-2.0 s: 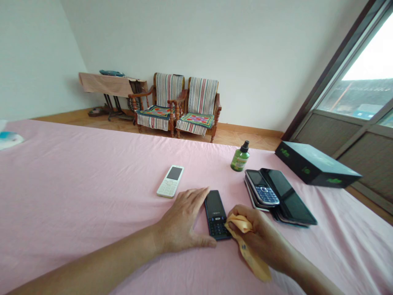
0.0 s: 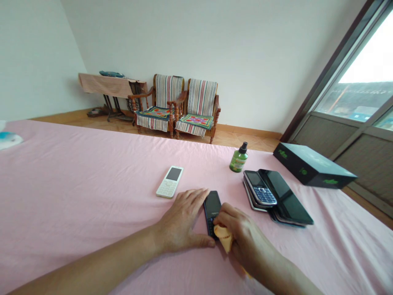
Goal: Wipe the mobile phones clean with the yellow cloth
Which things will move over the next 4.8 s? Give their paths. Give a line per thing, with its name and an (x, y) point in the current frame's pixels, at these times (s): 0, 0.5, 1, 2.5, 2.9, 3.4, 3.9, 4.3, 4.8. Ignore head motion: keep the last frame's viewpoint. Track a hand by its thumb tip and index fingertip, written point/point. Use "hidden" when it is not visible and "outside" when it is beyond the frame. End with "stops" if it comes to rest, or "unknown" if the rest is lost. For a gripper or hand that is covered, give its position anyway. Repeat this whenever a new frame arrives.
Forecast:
yellow cloth: (224, 238) (236, 233) (241, 238) (215, 240) (242, 233) (239, 241) (223, 241) (215, 243) (242, 244)
left hand: (218, 251)/(213, 192) (217, 250)/(211, 189) (217, 248)/(211, 190) (209, 238)/(213, 194) (212, 246)/(211, 188) (215, 249)/(211, 189) (214, 246)/(212, 190) (211, 242)/(212, 189) (216, 250)/(212, 190)
right hand: (221, 234)/(219, 238) (231, 228)/(215, 223) (239, 230)/(229, 232) (212, 236)/(206, 237) (238, 224)/(228, 223) (237, 233)/(228, 236) (220, 238)/(216, 239) (212, 238)/(207, 241) (241, 239)/(235, 240)

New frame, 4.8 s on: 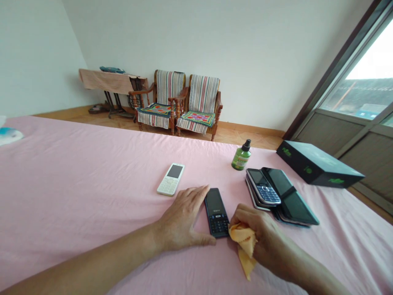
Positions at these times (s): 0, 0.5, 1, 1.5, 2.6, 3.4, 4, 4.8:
black keypad phone: (217, 213) (217, 213) (215, 210) (217, 214) (215, 214) (216, 220) (212, 206) (215, 212)
yellow cloth: (244, 243) (241, 246) (224, 246) (242, 225) (227, 215) (210, 196) (213, 241) (227, 192)
left hand: (217, 249)/(213, 188) (218, 249)/(213, 187) (215, 244)/(213, 187) (217, 250)/(212, 186) (213, 244)/(212, 183) (208, 240)/(205, 175) (207, 239)/(207, 175) (211, 244)/(210, 183)
right hand: (243, 238)/(237, 240) (236, 238)/(231, 247) (220, 242)/(217, 251) (238, 218)/(229, 218) (230, 215)/(219, 214) (211, 193)/(207, 199) (210, 238)/(203, 240) (222, 191)/(224, 196)

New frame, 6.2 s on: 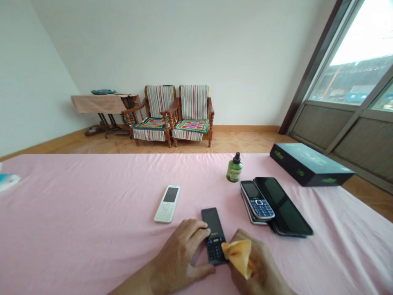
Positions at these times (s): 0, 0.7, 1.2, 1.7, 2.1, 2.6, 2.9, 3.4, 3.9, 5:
black keypad phone: (214, 235) (210, 227) (213, 226) (213, 228) (212, 228) (219, 220) (221, 222) (214, 229) (219, 222) (210, 225)
yellow cloth: (239, 255) (235, 246) (239, 238) (235, 225) (228, 230) (216, 245) (208, 256) (241, 214) (217, 243) (234, 221)
left hand: (211, 272)/(214, 235) (209, 254)/(216, 232) (199, 240)/(211, 234) (201, 240)/(212, 235) (203, 243)/(213, 237) (201, 243)/(212, 239) (198, 243)/(205, 230) (204, 245)/(211, 244) (201, 242)/(202, 221) (196, 234)/(205, 226)
right hand: (231, 259)/(233, 264) (222, 240)/(220, 241) (226, 228)/(227, 229) (236, 226)/(225, 225) (230, 231)/(220, 235) (216, 243)/(202, 236) (208, 248)/(196, 250) (243, 218)/(238, 223) (217, 243)/(204, 241) (239, 232)/(231, 234)

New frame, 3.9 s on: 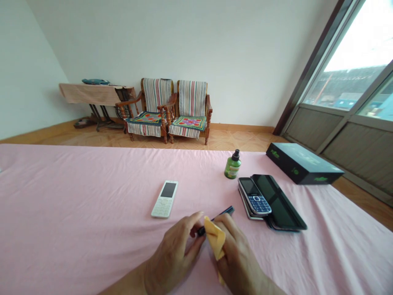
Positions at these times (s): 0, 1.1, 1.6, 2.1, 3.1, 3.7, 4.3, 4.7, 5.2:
black keypad phone: (219, 217) (209, 221) (206, 218) (211, 216) hidden (204, 225) (201, 222) stops
yellow cloth: (216, 238) (232, 217) (231, 213) (235, 222) (206, 264) (225, 238) (231, 234) (228, 228) (225, 228)
left hand: (199, 237)/(202, 216) (194, 229)/(204, 221) (195, 221)/(201, 214) (202, 227)/(204, 217) unknown
right hand: (215, 238)/(203, 236) (236, 227)/(229, 229) (232, 222)/(226, 224) (223, 214)/(219, 216) (218, 258)/(203, 240) (220, 223)/(215, 223) (224, 219)/(220, 207) (222, 221)/(217, 226) (227, 227)/(222, 205)

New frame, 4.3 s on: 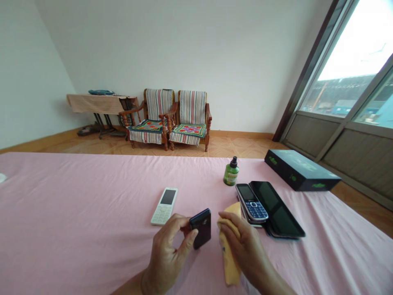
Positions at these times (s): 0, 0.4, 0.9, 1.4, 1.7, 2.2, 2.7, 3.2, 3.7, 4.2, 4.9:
black keypad phone: (200, 229) (200, 228) (201, 228) (201, 228) (201, 228) (202, 229) (201, 228) (202, 232) (200, 228) (192, 219) (200, 235)
yellow cloth: (230, 242) (227, 235) (224, 235) (225, 240) (225, 231) (220, 224) (219, 225) (218, 226) (217, 236) (215, 244) (217, 230)
left hand: (194, 230)/(194, 230) (194, 230)/(194, 230) (194, 230)/(194, 229) (193, 229)/(193, 229) (195, 231)/(196, 227) (194, 231)/(196, 216) (191, 230)/(194, 214) (193, 235)/(199, 220) (190, 232)/(191, 216) (181, 213)/(177, 203) (196, 230)/(200, 223)
right hand: (223, 226)/(219, 214) (221, 228)/(216, 233) (226, 234)/(221, 211) (224, 231)/(218, 238) (219, 219)/(215, 228) (222, 215)/(213, 207) (214, 225)/(205, 221) (217, 226)/(210, 219) (212, 236)/(207, 240) (210, 226)/(205, 234) (215, 232)/(214, 238)

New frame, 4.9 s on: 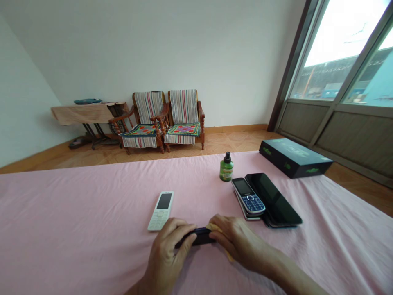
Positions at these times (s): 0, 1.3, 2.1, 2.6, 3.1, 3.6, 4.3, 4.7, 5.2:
black keypad phone: (198, 237) (194, 229) (192, 230) (197, 240) (196, 245) (194, 234) (213, 230) (210, 229) (207, 234)
yellow cloth: (215, 229) (214, 243) (220, 228) (209, 218) (218, 221) (188, 267) (231, 220) (223, 225) (221, 222)
left hand: (193, 232)/(196, 225) (190, 231)/(195, 226) (187, 218)/(189, 218) (195, 226)/(197, 228) (196, 228)/(198, 241) (192, 221)/(194, 230) (217, 213)/(222, 210) (214, 267)/(202, 209) (202, 265)/(211, 250)
right hand: (213, 231)/(212, 238) (212, 223)/(203, 216) (217, 213)/(210, 212) (213, 224)/(203, 212) (219, 222)/(212, 216) (200, 264)/(194, 274) (227, 208)/(224, 207) (221, 214)/(218, 216) (217, 216)/(215, 217)

